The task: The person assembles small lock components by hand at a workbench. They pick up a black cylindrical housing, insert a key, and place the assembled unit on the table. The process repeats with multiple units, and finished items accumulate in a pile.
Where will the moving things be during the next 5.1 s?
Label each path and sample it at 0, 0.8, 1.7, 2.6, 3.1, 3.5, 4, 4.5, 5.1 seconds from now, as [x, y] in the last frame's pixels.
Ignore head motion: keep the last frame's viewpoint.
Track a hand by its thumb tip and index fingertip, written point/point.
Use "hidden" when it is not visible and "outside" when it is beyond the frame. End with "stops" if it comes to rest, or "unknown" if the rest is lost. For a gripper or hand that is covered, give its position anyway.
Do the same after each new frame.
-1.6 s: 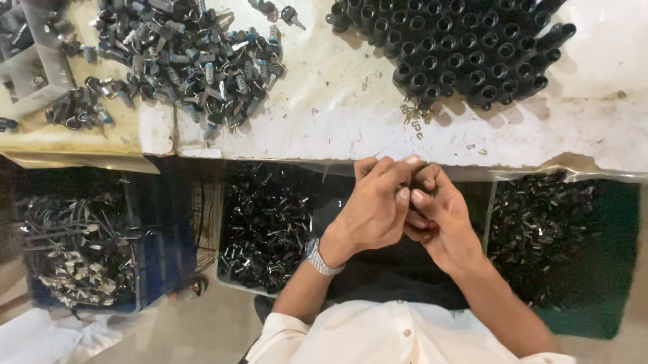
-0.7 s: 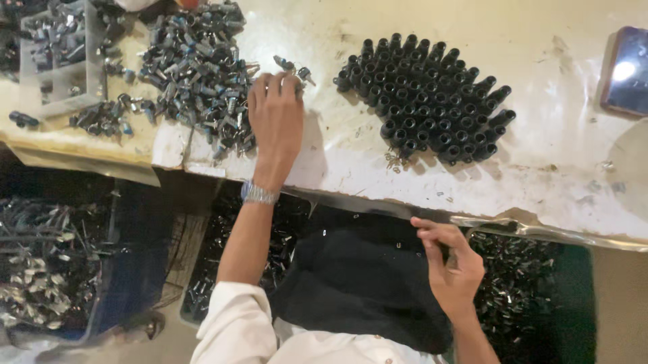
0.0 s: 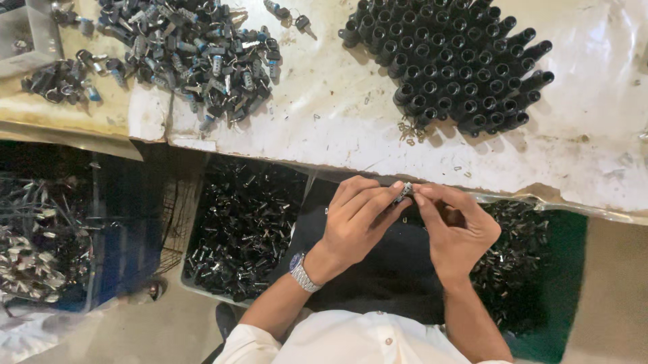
lock cylinder with key: [402, 194] [460, 193] [406, 206] hidden hidden hidden hidden hidden hidden
black cylindrical lock housing: [403, 95] [413, 89] [396, 193] hidden hidden hidden hidden hidden hidden
lock cylinder with key ring: [282, 13] [282, 13] [282, 13] [287, 36] [393, 204] [404, 219] [458, 200] [411, 206] hidden
black cylindrical lock housing: hidden hidden hidden hidden [412, 107] [412, 107] [402, 111] [402, 192] hidden
left hand: [405, 203]/[400, 184] [403, 103]/[405, 79] [392, 206]/[401, 197] [294, 42]/[290, 29] [385, 193]/[394, 201] [403, 231]/[396, 218] [411, 118]/[399, 107] [396, 201]/[409, 183] [252, 209]/[261, 202]
right hand: [420, 193]/[426, 189] [473, 182]/[456, 183] [392, 206]/[390, 199] [452, 182]/[455, 174] [409, 201]/[418, 197] [410, 219]/[412, 202] [461, 192]/[448, 184] [410, 215]/[412, 210] [391, 188]/[404, 153]

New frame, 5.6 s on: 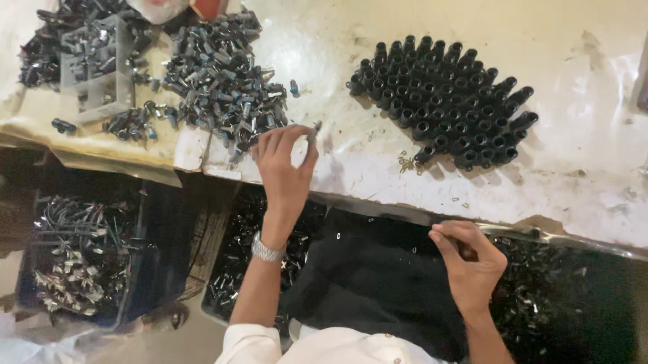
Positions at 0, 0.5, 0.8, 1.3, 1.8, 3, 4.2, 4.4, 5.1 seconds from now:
lock cylinder with key: [315, 129] [389, 232] [402, 243] [453, 223] [408, 240] [426, 211] [525, 235] [487, 228] [412, 241]
black cylindrical lock housing: [424, 155] [424, 155] [424, 155] [414, 159] [401, 228] [411, 200] [449, 186] stops
black cylindrical lock housing: hidden hidden hidden hidden [419, 133] [419, 133] [419, 133] [415, 130] [393, 229]
left hand: [313, 144]/[309, 134] [380, 228]/[395, 229] [391, 249]/[395, 239] [429, 164]/[421, 144] [396, 237]/[416, 208] [410, 202]/[428, 172] [422, 153]/[417, 134] [419, 140]/[408, 123] [396, 232]/[405, 214]
right hand: [435, 231]/[440, 224] [401, 229]/[408, 224] [408, 244]/[410, 225] [461, 227]/[451, 216] [418, 246]/[427, 238] [435, 215]/[433, 227] [532, 238]/[520, 259] [502, 235]/[486, 257] [415, 247]/[426, 253]

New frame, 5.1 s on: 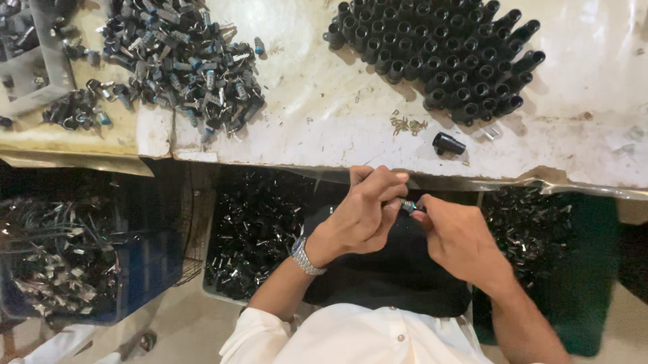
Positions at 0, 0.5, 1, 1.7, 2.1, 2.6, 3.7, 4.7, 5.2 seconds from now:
black cylindrical lock housing: [449, 145] [449, 145] [454, 145] [426, 159] [411, 159] [420, 181] [350, 117] stops
black cylindrical lock housing: [393, 198] [308, 236] hidden hidden hidden hidden hidden hidden hidden
small silver metal sleeve: [491, 132] [491, 132] [505, 138] [507, 152] [517, 160] [434, 180] hidden hidden hidden
lock cylinder with key: [258, 47] [258, 47] [258, 47] [258, 47] [258, 47] [258, 47] [252, 46] [95, 113] hidden
left hand: [395, 200]/[405, 182] [292, 239]/[295, 195] [422, 167]/[461, 142] [419, 168]/[430, 144] [411, 165]/[413, 144] [425, 190]/[427, 161] [270, 48]/[251, 42] [106, 106]/[88, 102] [168, 119]/[163, 111]
right hand: [415, 213]/[427, 218] [417, 207]/[403, 218] [500, 145]/[509, 140] [516, 157]/[513, 154] [524, 165]/[523, 165] [438, 188]/[445, 183] [428, 140]/[431, 135] [438, 147]/[434, 134] [436, 137]/[429, 132]

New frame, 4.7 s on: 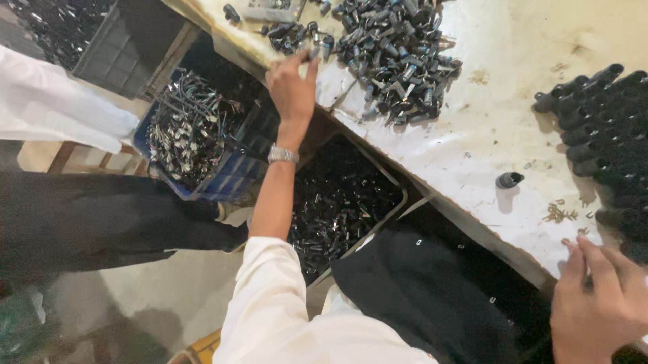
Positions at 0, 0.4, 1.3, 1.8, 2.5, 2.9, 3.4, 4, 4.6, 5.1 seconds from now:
black cylindrical lock housing: [509, 181] [509, 181] [509, 181] [509, 181] [509, 181] [509, 181] [479, 247] [481, 266] hidden hidden
lock cylinder with key: hidden [370, 92] [438, 123] [498, 233] [530, 273] [526, 289] [525, 271] [507, 280] hidden hidden
left hand: [323, 53]/[313, 43] [360, 89]/[361, 81] [445, 136]/[443, 112] [492, 228]/[502, 228] [523, 278]/[525, 267] [506, 239]/[503, 214] [504, 257]/[487, 244] [472, 273]/[493, 264] [430, 118]/[421, 99] [453, 98]/[447, 77]
right hand: [579, 265]/[584, 251] [590, 256]/[588, 248] unknown

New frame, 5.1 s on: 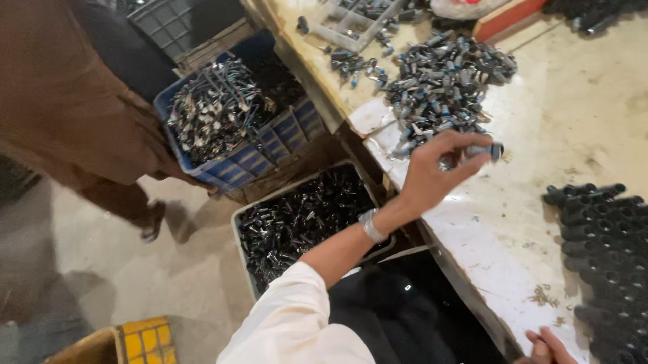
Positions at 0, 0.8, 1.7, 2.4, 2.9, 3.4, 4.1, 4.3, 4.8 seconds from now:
lock cylinder with key: [482, 152] [509, 314] [502, 322] [504, 343] outside outside [505, 352] [499, 361] hidden
black cylindrical lock housing: hidden hidden hidden hidden hidden [580, 246] [504, 331] [505, 344] hidden
left hand: [484, 166]/[484, 148] [506, 301]/[512, 305] [500, 307]/[504, 314] [497, 318]/[500, 313] [546, 245]/[536, 238] [584, 260]/[588, 240] [498, 334]/[538, 318] [493, 339]/[537, 330] [409, 236]/[427, 234]
right hand: [531, 323]/[533, 311] [521, 322]/[519, 313] [517, 325]/[523, 329] [523, 320]/[526, 319] outside outside outside [502, 352]/[525, 359] [509, 346]/[542, 337]

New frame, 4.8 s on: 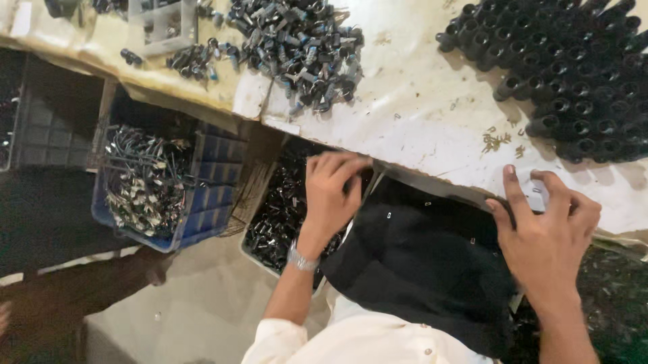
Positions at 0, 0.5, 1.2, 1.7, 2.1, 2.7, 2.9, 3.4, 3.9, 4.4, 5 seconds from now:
lock cylinder with key: hidden [369, 100] [478, 187] [490, 198] [499, 205] [527, 198] [511, 196] [526, 188] [537, 224] [499, 225] [490, 209]
black cylindrical lock housing: hidden hidden hidden hidden hidden [436, 63] [454, 160] [446, 146] stops
left hand: [350, 173]/[361, 161] [379, 105]/[369, 93] [473, 200]/[475, 177] [465, 197]/[477, 178] [484, 222]/[490, 196] [450, 68]/[432, 58] [468, 167]/[469, 148] [447, 159]/[459, 111] [452, 164]/[447, 122] [481, 235]/[490, 207] [485, 222]/[489, 197]
right hand: [490, 200]/[510, 173] [504, 211]/[509, 211] [518, 170]/[527, 164] [506, 151]/[510, 148] [520, 190]/[513, 191] [536, 213]/[525, 184] [529, 208]/[516, 194] [526, 200]/[545, 191] [519, 222]/[534, 225] [499, 244]/[527, 240] [546, 193]/[566, 176]

